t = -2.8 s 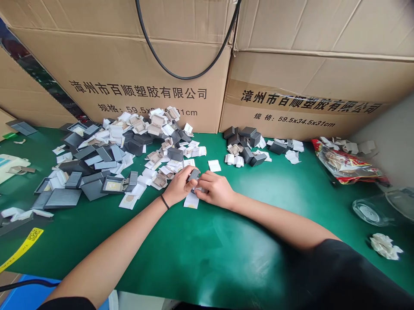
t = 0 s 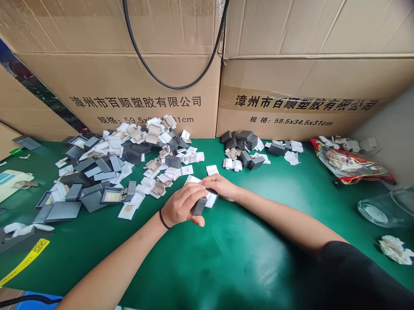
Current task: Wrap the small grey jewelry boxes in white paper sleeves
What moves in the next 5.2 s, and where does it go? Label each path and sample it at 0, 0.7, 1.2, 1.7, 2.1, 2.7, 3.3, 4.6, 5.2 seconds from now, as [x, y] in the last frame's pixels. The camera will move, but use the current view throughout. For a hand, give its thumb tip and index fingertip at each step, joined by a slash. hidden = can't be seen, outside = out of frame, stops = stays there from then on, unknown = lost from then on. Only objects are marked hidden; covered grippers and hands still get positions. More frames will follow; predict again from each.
small grey jewelry box: [202, 202] [191, 185] [194, 188] [194, 188] [193, 187] [198, 198] [196, 192] [196, 193] [198, 195]
left hand: [207, 229]/[210, 194] [193, 193]/[188, 179] [198, 197]/[191, 181] [201, 198]/[193, 180] [199, 196]/[192, 180] [207, 217]/[202, 189] [202, 207]/[195, 183] [205, 209]/[196, 185] [207, 211]/[198, 186]
right hand: [199, 185]/[204, 192] [194, 197]/[193, 181] [194, 200]/[192, 184] [194, 199]/[192, 183] [194, 200]/[191, 185] [199, 194]/[196, 193] [192, 203]/[194, 185] [193, 204]/[195, 187] [193, 207]/[196, 189]

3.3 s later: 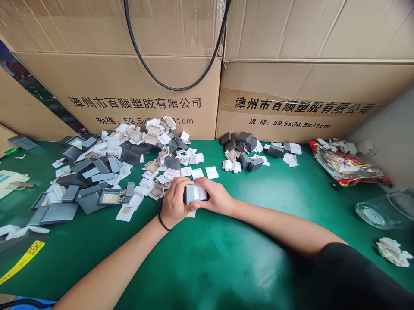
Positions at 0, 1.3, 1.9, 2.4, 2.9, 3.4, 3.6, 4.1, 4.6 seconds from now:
left hand: [201, 209]/[194, 185] [204, 211]/[196, 186] stops
right hand: [192, 205]/[193, 187] [192, 206]/[195, 188] [192, 209]/[195, 191] [192, 211]/[194, 191] [195, 211]/[191, 188] [192, 213]/[195, 194] stops

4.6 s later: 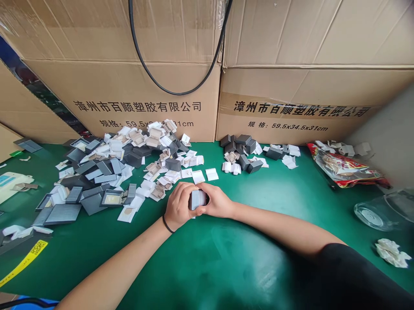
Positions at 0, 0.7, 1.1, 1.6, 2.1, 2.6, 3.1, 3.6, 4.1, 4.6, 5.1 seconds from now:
small grey jewelry box: [197, 199] [199, 208] [200, 208] [199, 206] [198, 186] [196, 191] [197, 194] [197, 195] [200, 185] [204, 187] [204, 188]
left hand: [206, 213]/[200, 189] [207, 225]/[205, 197] [208, 228]/[206, 198] [205, 226]/[203, 196] [199, 189]/[196, 178] [192, 191]/[195, 184] [193, 194]/[198, 183] [191, 195]/[197, 183] [202, 197]/[200, 175] [201, 197]/[201, 176] [201, 198]/[203, 177]
right hand: [192, 214]/[194, 193] [197, 198]/[193, 200] [198, 198]/[191, 199] [198, 192]/[194, 197] [202, 180]/[199, 182] [199, 185]/[194, 187] [199, 188]/[192, 188] [199, 188]/[193, 189] [200, 188]/[196, 187] [200, 191]/[203, 189] [200, 194]/[203, 188]

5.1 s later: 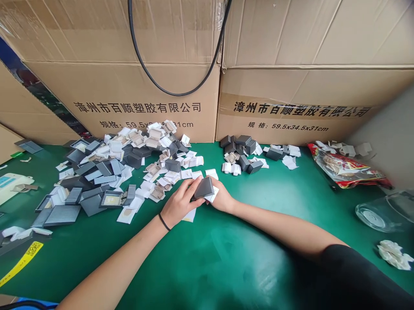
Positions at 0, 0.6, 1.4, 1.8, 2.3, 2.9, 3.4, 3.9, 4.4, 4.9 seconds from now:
small grey jewelry box: [204, 189] [198, 183] [199, 175] [243, 144] hidden hidden hidden hidden hidden hidden
small grey jewelry box: [173, 165] [173, 165] [173, 165] [173, 165] [173, 165] [173, 165] [173, 165] [173, 165] [207, 162] [210, 159]
folded white paper sleeve: hidden hidden hidden hidden hidden hidden hidden hidden [212, 173] [222, 170]
flat white paper sleeve: [190, 215] [190, 215] [190, 215] [190, 215] [190, 215] [192, 194] [199, 198] stops
left hand: [201, 199]/[203, 178] [199, 197]/[196, 173] [198, 183]/[195, 166] [244, 149]/[241, 137] [202, 170]/[204, 158] [181, 183]/[183, 175] [184, 183]/[186, 174] [181, 176]/[179, 166] [206, 167]/[202, 151] [208, 161]/[205, 161]
right hand: [199, 195]/[203, 189] [196, 198]/[197, 191] [199, 185]/[199, 187] [244, 151]/[244, 149] [208, 187]/[206, 171] [192, 186]/[189, 183] [208, 176]/[201, 173] [209, 173]/[199, 166] [216, 173]/[209, 174] [224, 174]/[222, 169]

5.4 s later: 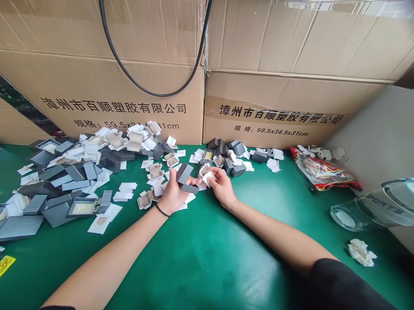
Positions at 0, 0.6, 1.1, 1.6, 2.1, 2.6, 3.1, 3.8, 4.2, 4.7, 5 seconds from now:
small grey jewelry box: [186, 178] [180, 176] [187, 177] [195, 185] stops
folded white paper sleeve: [207, 175] [204, 177] [203, 185] [200, 185] [197, 185] [198, 185] stops
left hand: [171, 167]/[186, 182] [172, 167]/[184, 172] [182, 168]/[197, 169] [197, 179]/[202, 172] [202, 190]/[202, 174] [202, 189]/[203, 174] [204, 190]/[203, 177] [204, 190]/[205, 174] [202, 191]/[205, 173] [203, 191]/[205, 173] [200, 192]/[204, 173]
right hand: [208, 176]/[209, 169] [212, 175]/[211, 176] [212, 182]/[207, 184] [205, 184]/[201, 185] [205, 185]/[202, 186] [201, 187]/[198, 185] [204, 186]/[200, 189] [205, 187]/[197, 189] [209, 189]/[200, 189] [208, 187]/[199, 187] [205, 188]/[197, 186]

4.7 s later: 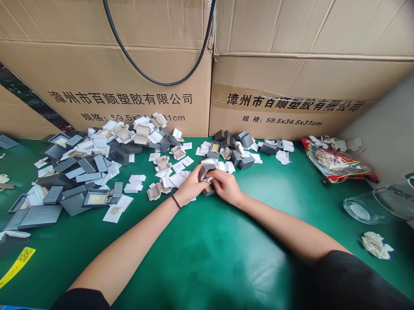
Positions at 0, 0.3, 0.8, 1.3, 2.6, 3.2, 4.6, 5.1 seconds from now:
small grey jewelry box: [207, 178] [207, 178] [207, 177] [207, 177] [208, 176] [202, 172] [205, 174] [185, 169]
left hand: [211, 183]/[212, 165] [207, 184]/[211, 165] [211, 182]/[211, 164] [208, 184]/[212, 165] [210, 184]/[210, 165] [207, 179]/[205, 164] [198, 165]/[206, 165] [178, 161]/[193, 161]
right hand: [215, 179]/[206, 178] [212, 180]/[205, 178] [217, 176]/[210, 177] [211, 180]/[204, 182] [213, 178]/[206, 177] [207, 183]/[201, 176] [214, 173]/[208, 172] [199, 195]/[200, 186]

